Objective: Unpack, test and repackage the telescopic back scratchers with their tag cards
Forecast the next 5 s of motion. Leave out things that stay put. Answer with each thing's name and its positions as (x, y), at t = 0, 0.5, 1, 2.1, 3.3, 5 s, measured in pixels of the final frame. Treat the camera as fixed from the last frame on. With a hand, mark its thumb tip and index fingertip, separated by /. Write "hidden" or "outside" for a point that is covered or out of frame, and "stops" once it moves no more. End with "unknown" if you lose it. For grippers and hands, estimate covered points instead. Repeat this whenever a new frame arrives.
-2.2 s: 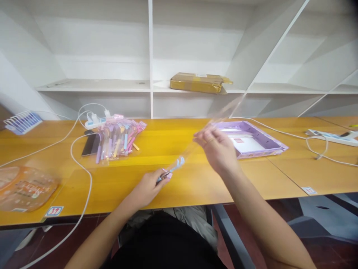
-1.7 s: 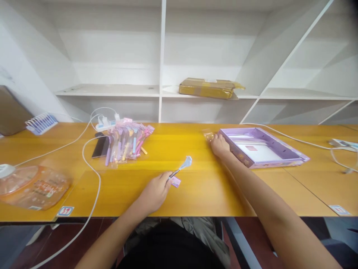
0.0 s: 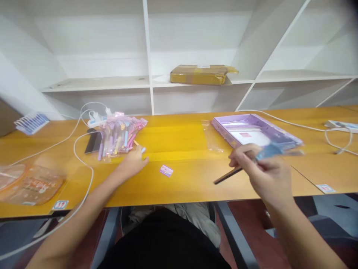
blue back scratcher: (252, 162) (187, 131) (187, 133) (188, 136) stops
blue handle grip: (143, 151) (164, 139) (187, 136) stops
pink back scratcher: hidden hidden hidden (153, 154) (139, 161) (161, 150)
purple tag card: hidden hidden hidden (179, 147) (169, 172) (167, 172)
clear plastic sleeve: hidden hidden hidden (160, 152) (144, 158) (209, 134)
left hand: (145, 156)/(144, 153) (161, 141)/(159, 130) unknown
right hand: (233, 155)/(252, 174) (189, 133)/(187, 131) (187, 139)/(185, 137) (173, 153)/(176, 146) (170, 167)/(171, 163) (210, 125)/(211, 122)

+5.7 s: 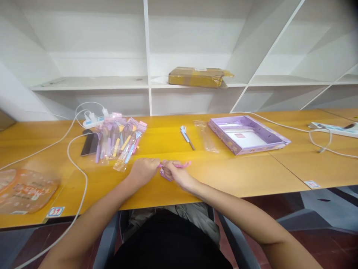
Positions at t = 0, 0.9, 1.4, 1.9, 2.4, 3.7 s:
pink back scratcher: (168, 166) (188, 142) (196, 133) (195, 136) stops
pink handle grip: hidden (126, 157) (185, 140) stops
blue back scratcher: (132, 147) (132, 147) (132, 147) (131, 150) (149, 170) (143, 177)
blue handle grip: (128, 157) (128, 157) (128, 157) (127, 158) (137, 181) (132, 187)
purple tag card: (142, 126) (142, 126) (142, 126) (143, 126) hidden (169, 156)
clear plastic sleeve: (130, 149) (130, 149) (130, 149) (131, 150) (152, 167) (149, 172)
left hand: (157, 164)/(155, 168) (129, 160)/(127, 165) (169, 143)/(164, 133) (137, 142)/(134, 135) (159, 165)/(160, 162) (166, 169)/(168, 155)

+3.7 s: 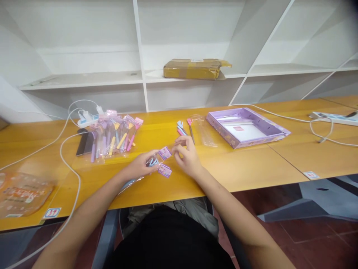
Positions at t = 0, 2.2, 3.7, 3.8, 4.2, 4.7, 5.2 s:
blue back scratcher: (138, 175) (160, 144) (189, 126) (187, 130) stops
blue handle grip: (126, 186) (141, 154) (161, 136) (173, 139) stops
purple tag card: (164, 153) (164, 169) stops
clear plastic sleeve: (143, 170) (202, 132) hidden hidden hidden (209, 131) (209, 131)
pink back scratcher: (133, 137) (133, 137) (133, 137) (133, 137) (130, 136) (149, 149) (139, 165)
pink handle grip: (130, 144) (130, 144) (130, 144) (130, 144) (130, 152) (129, 163) (128, 178)
purple tag card: (138, 122) (138, 122) (138, 122) (138, 122) (137, 123) (170, 133) (161, 147)
clear plastic sleeve: hidden (131, 138) (131, 138) (131, 138) (130, 136) (154, 145) (143, 160)
left hand: (161, 166)/(164, 152) (155, 156)/(151, 160) (171, 139)/(169, 135) (169, 137)/(167, 133) (133, 137)/(132, 130) (147, 153)/(151, 151) (158, 155)/(158, 152)
right hand: (175, 151)/(173, 151) (189, 132)/(193, 131) (188, 124)/(193, 126) (188, 124)/(193, 127) (199, 126)/(199, 131) (174, 139)/(176, 131) (168, 145)/(168, 142)

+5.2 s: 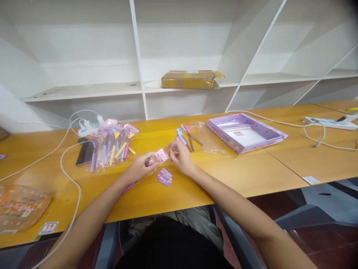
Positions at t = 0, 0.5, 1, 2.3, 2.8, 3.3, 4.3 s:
pink back scratcher: (140, 173) (137, 170) (158, 163) (158, 149) (159, 149) (160, 150) (240, 152)
pink handle grip: (129, 188) (127, 183) (152, 176) (150, 160) (151, 159) (152, 159) (118, 148)
purple tag card: (162, 155) (170, 154) (163, 175) stops
clear plastic sleeve: (144, 169) (140, 166) (159, 159) (205, 134) (204, 138) stops
left hand: (159, 163)/(159, 160) (156, 162)/(154, 155) (155, 174)/(156, 172) (153, 156)/(155, 165) (153, 156)/(155, 166) (153, 157)/(156, 165) (125, 147)/(123, 155)
right hand: (169, 153)/(168, 150) (170, 154)/(171, 159) (170, 127)/(173, 133) (204, 116)/(208, 117) (190, 138)/(196, 138) (181, 138)/(184, 141) (216, 144)/(229, 157)

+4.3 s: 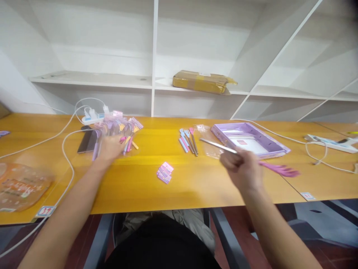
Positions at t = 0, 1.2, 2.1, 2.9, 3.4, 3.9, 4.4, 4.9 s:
pink back scratcher: (250, 158) (197, 141) stops
pink handle grip: (123, 139) (156, 153) hidden hidden (180, 141) stops
yellow back scratcher: (128, 139) (128, 139) (125, 139) (155, 150) (141, 182) (138, 177) (157, 158) (158, 158)
yellow handle grip: (124, 143) (124, 143) hidden (144, 157) (131, 193) (129, 189) (146, 169) hidden
purple tag card: (138, 125) (138, 125) (135, 124) (178, 139) (165, 154) (178, 147) (165, 172) (165, 172)
clear plastic sleeve: (128, 139) (128, 139) (125, 139) (159, 148) (141, 180) (137, 177) (160, 152) (228, 108)
left hand: (129, 139)/(126, 147) (155, 153)/(155, 154) (133, 142)/(135, 138) (147, 156)/(153, 148) (161, 166)/(164, 161) (158, 163)/(160, 156) (160, 169)/(158, 167) (160, 166)/(159, 168)
right hand: (226, 147)/(236, 162) (157, 161)/(155, 154) (178, 142)/(177, 138) (174, 145)/(177, 137) (170, 152)/(172, 148) (178, 146)/(178, 152) (177, 131)/(177, 139) (233, 106)/(229, 112)

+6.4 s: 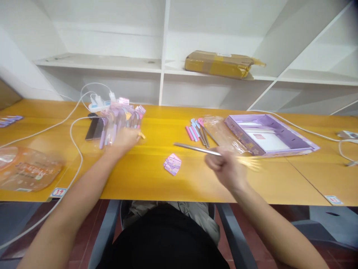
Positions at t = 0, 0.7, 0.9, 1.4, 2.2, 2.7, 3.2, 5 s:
yellow back scratcher: (218, 155) (204, 129) (200, 128) (200, 130) stops
yellow handle grip: (142, 135) (181, 134) (191, 134) stops
pink back scratcher: (139, 127) (139, 127) (138, 127) (138, 126) (150, 153) (150, 153) (147, 148) (177, 143)
purple tag card: (140, 111) (140, 111) (140, 111) (150, 114) (176, 146) (176, 145) (173, 163) (173, 163)
clear plastic sleeve: (139, 127) (139, 127) (139, 127) (138, 126) (156, 152) (156, 151) (157, 146) (223, 131)
right hand: (214, 148)/(224, 164) (202, 124)/(206, 126) (204, 124)/(207, 127) (202, 128)/(204, 134) (178, 147)/(181, 137) (183, 143)/(181, 144) (179, 151)/(178, 148) (226, 108)/(228, 110)

